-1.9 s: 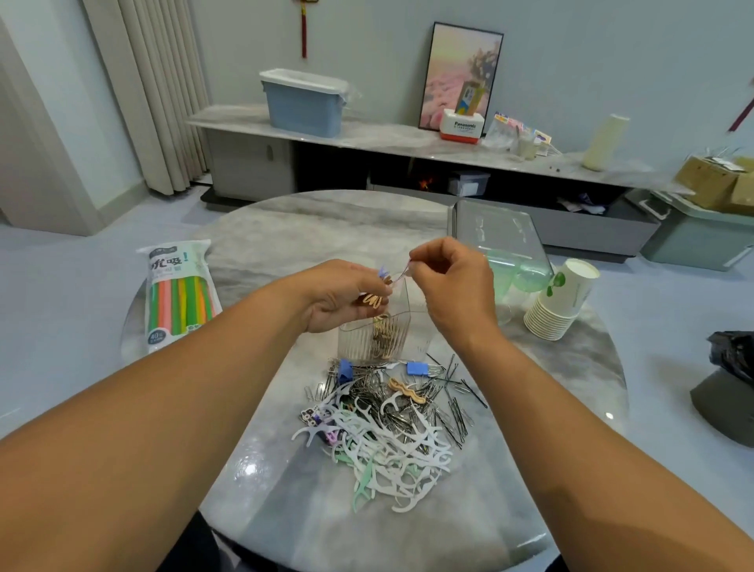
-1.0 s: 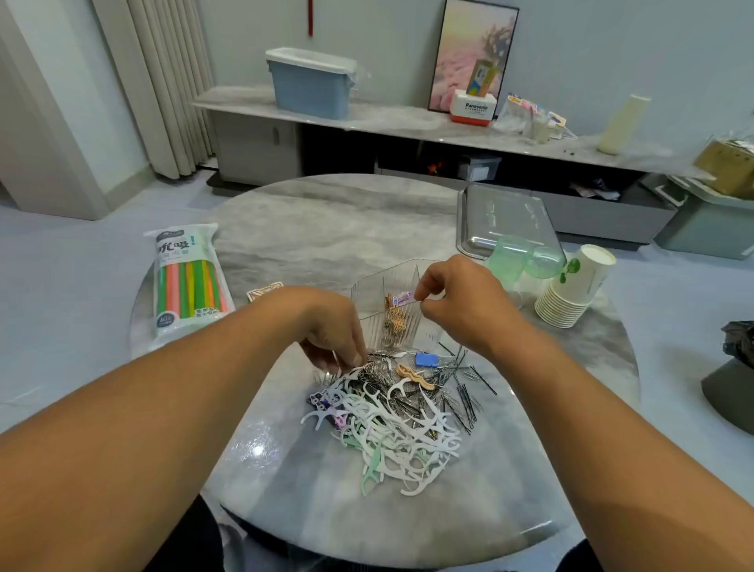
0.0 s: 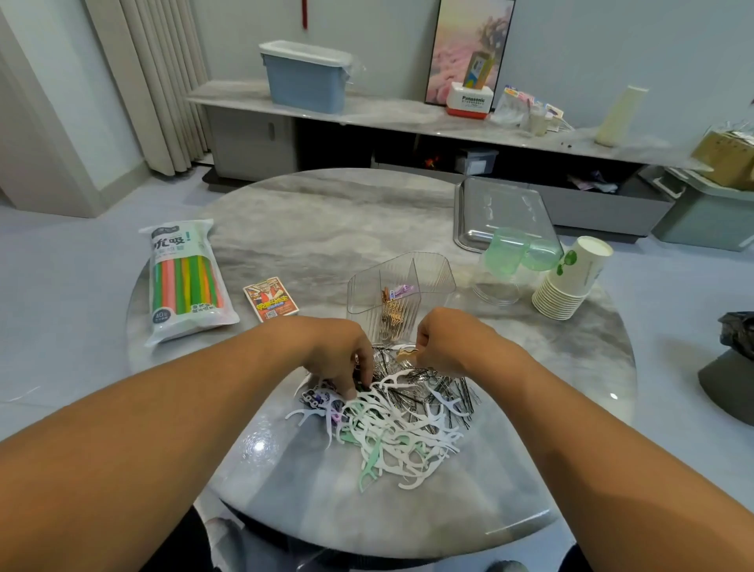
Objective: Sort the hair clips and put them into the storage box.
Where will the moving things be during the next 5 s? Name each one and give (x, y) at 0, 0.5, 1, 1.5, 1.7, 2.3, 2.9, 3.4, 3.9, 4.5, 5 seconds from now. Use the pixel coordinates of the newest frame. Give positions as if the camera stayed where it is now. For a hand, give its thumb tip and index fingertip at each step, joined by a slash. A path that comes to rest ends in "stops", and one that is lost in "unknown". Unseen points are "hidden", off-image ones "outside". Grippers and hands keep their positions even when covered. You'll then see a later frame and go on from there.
orange wavy hair clip: (406, 355) (403, 339) (389, 322) (385, 313) (384, 303) (396, 307) (394, 309) (384, 316) (390, 306) (398, 294) (397, 262)
dark green hair clip: hidden hidden (353, 360) (376, 330) (380, 326) (394, 321) (379, 331) (387, 328) (399, 334) (351, 314) (395, 255)
left hand: (357, 397)/(366, 384) (367, 400)/(362, 376) (371, 350)/(373, 340) (358, 329)/(363, 310) (364, 330)/(363, 315) (367, 322)/(364, 309) (353, 327)/(355, 314) (358, 326)/(362, 315) (368, 322)/(375, 313) (340, 299)/(342, 295) (377, 254)/(378, 248)
right hand: (421, 354)/(427, 354) (411, 343)/(427, 349) (397, 338)/(403, 335) (393, 328)/(398, 328) (389, 319)/(392, 317) (407, 323)/(411, 320) (401, 320)/(409, 323) (398, 327)/(398, 329) (380, 320)/(380, 327) (408, 289)/(410, 301) (401, 257)/(412, 263)

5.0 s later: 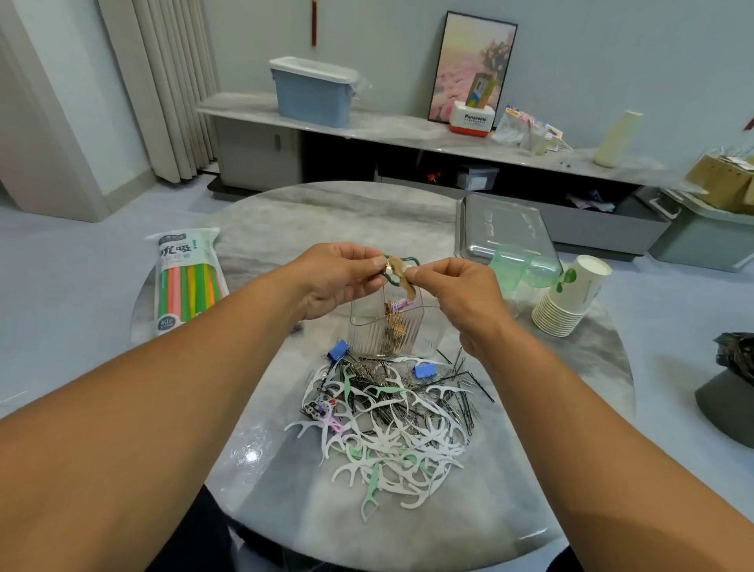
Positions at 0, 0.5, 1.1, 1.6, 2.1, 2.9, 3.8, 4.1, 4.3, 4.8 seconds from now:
orange wavy hair clip: (402, 276) (373, 369) (373, 369) hidden hidden hidden hidden hidden hidden hidden
black patterned hair clip: (317, 409) (317, 409) (317, 409) (317, 409) (317, 409) (335, 405) (408, 285) hidden hidden hidden
blue binder clip: (338, 350) (338, 350) (338, 350) (338, 350) (338, 350) (338, 350) (338, 350) (344, 355) (357, 360) (368, 361)
left hand: (382, 268)/(383, 262) (371, 279)/(371, 268) (352, 346)/(358, 289) (328, 374)/(338, 348) (335, 367)/(326, 352) (331, 423)/(337, 393) (331, 351)/(331, 330) (343, 368)/(351, 339) (356, 371)/(361, 347) (374, 368)/(366, 355)
right hand: (406, 272)/(417, 278) (409, 272)/(418, 244) (389, 355)/(373, 355) (383, 364)/(374, 357) (409, 286)/(405, 271) (368, 362)/(368, 362) (403, 279)/(408, 270) (415, 283)/(419, 295) (443, 352)/(437, 352) (416, 368)/(409, 355)

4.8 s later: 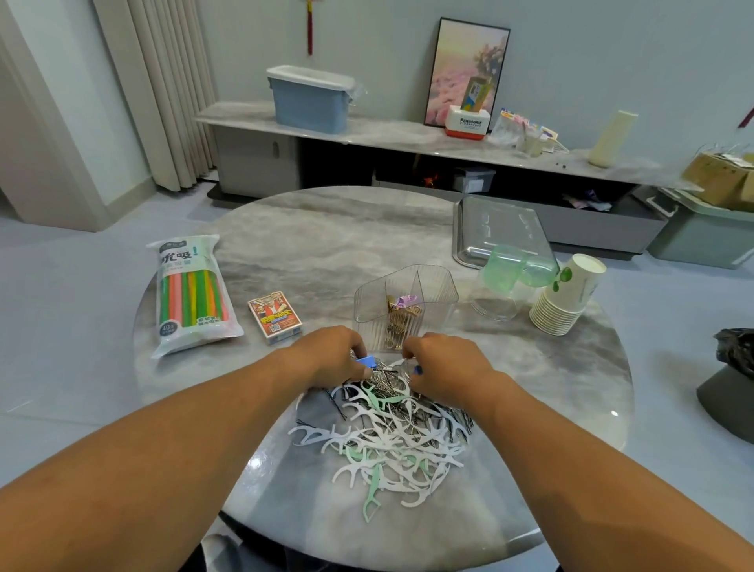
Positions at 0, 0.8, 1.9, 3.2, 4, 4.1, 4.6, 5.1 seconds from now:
clear divided storage box: (404, 305) (404, 305) (404, 305) (404, 305) (404, 305) (404, 305) (404, 305) (428, 307)
blue binder clip: (366, 362) (379, 375) (420, 263) (429, 327) stops
blue binder clip: (418, 369) hidden (442, 272) (433, 317) stops
pile of floss picks and hairpins: (394, 436) (394, 436) (394, 436) (386, 433) (397, 435) (402, 426) (393, 410) (419, 415)
left hand: (373, 369)/(365, 356) (369, 383)/(371, 377) (435, 275)/(423, 272) (355, 438)/(354, 346) (368, 499)/(390, 403) (389, 462)/(388, 394) (344, 353)/(336, 339) (395, 329)/(405, 291)
right hand: (414, 368)/(407, 356) (405, 343)/(395, 340) (440, 278)/(431, 256) (409, 498)/(395, 385) (415, 509)/(391, 391) (409, 498)/(390, 381) (396, 418)/(411, 358) (496, 303)/(498, 284)

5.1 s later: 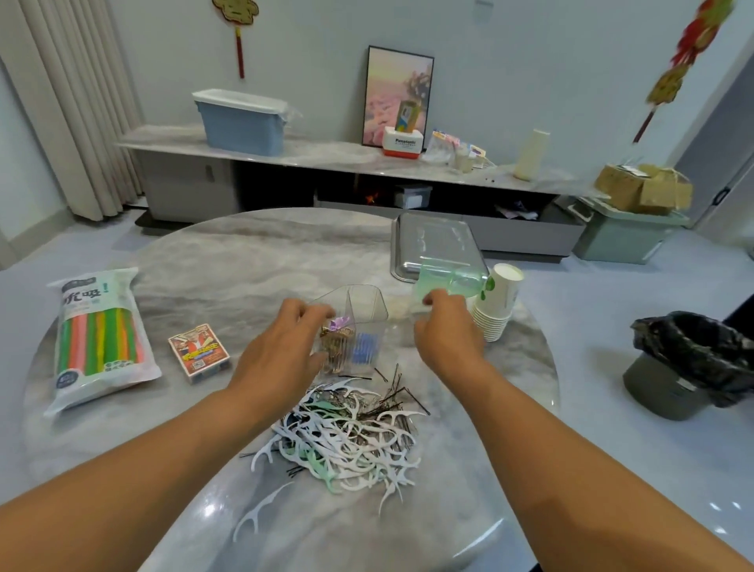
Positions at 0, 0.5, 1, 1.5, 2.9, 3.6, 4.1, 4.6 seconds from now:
clear divided storage box: (349, 330) (342, 311) (324, 321) stops
translucent green plastic cup: (432, 284) (424, 283) (356, 332) (217, 421) hidden hidden (223, 457) (223, 457)
small bunch of floss picks: hidden hidden hidden hidden (339, 373) (308, 365) (302, 358) (353, 401)
left hand: (327, 353)/(333, 314) (328, 321)/(318, 315) (359, 377)/(332, 287) (229, 447)/(240, 381) (314, 341)/(349, 363) (319, 358)/(334, 355) (279, 316)/(333, 351) (361, 416)/(380, 402)
right hand: (426, 318)/(427, 298) (433, 281)/(425, 262) (361, 331)/(364, 327) (286, 469)/(312, 401) (332, 380)/(338, 378) (313, 396)/(339, 393) (365, 353)/(369, 359) (345, 377)/(352, 372)

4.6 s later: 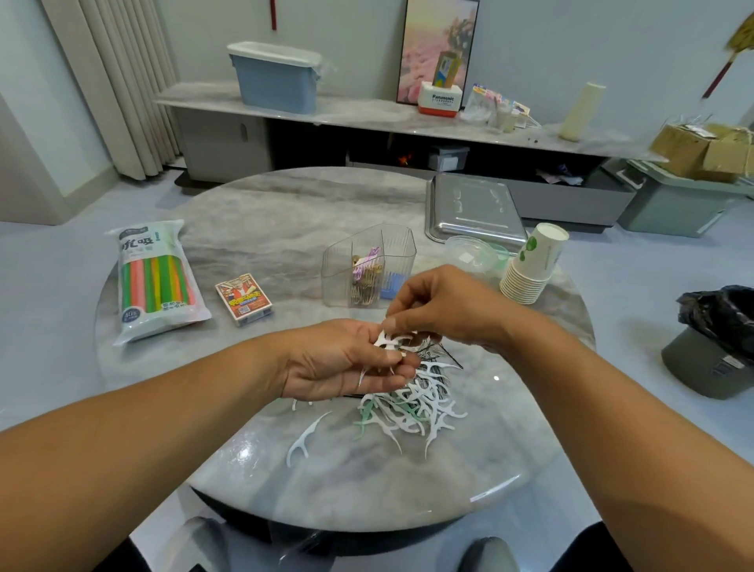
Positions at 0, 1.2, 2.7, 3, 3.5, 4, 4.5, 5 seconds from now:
small bunch of floss picks: (391, 346) (353, 304) (315, 324) (319, 325) (316, 320) (357, 332) (350, 333) (336, 323)
left hand: (399, 360)/(417, 349) (356, 270)/(395, 301) (340, 281)/(333, 308) (336, 288)/(341, 304) (323, 273)/(337, 303) (374, 287)/(405, 320) (377, 343)/(385, 338) (358, 298)/(372, 316)
right hand: (384, 322)/(391, 319) (353, 317)/(359, 315) (351, 366)/(374, 336) (350, 387)/(361, 364) (375, 327)/(386, 330) (373, 305)/(385, 310) (392, 286)/(400, 290) (390, 301)/(399, 293)

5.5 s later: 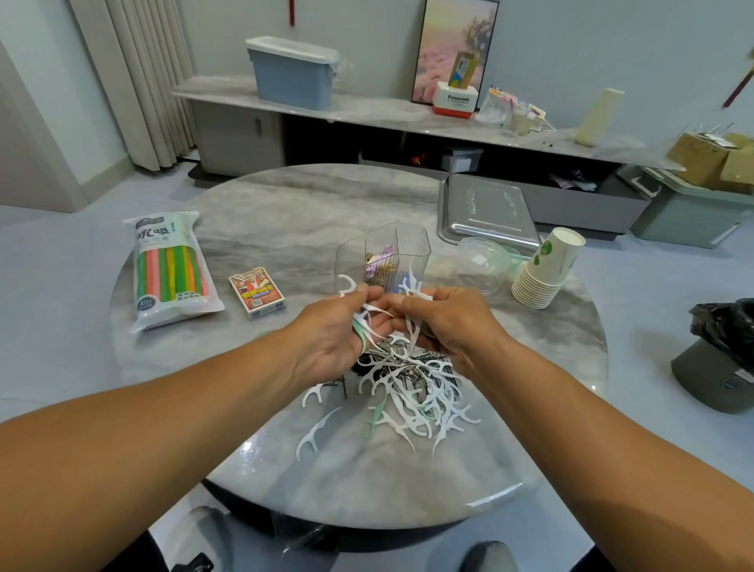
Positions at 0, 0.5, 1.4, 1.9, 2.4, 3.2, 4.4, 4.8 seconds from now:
small bunch of floss picks: (362, 322) (371, 329) (370, 331) (357, 327) (365, 337) (366, 320) (343, 303) (342, 294)
left hand: (365, 288)/(385, 296) (343, 269)/(416, 311) (388, 312)/(408, 313) (357, 287)/(378, 300) (349, 264)/(409, 315) (356, 255)/(420, 310) (333, 260)/(341, 267) (327, 254)/(343, 272)
right hand: (388, 301)/(396, 304) (386, 299)/(390, 314) (408, 299)/(396, 305) (404, 289)/(390, 301) (385, 322)/(359, 304) (378, 314)/(382, 329) (350, 293)/(360, 306) (349, 308)/(352, 304)

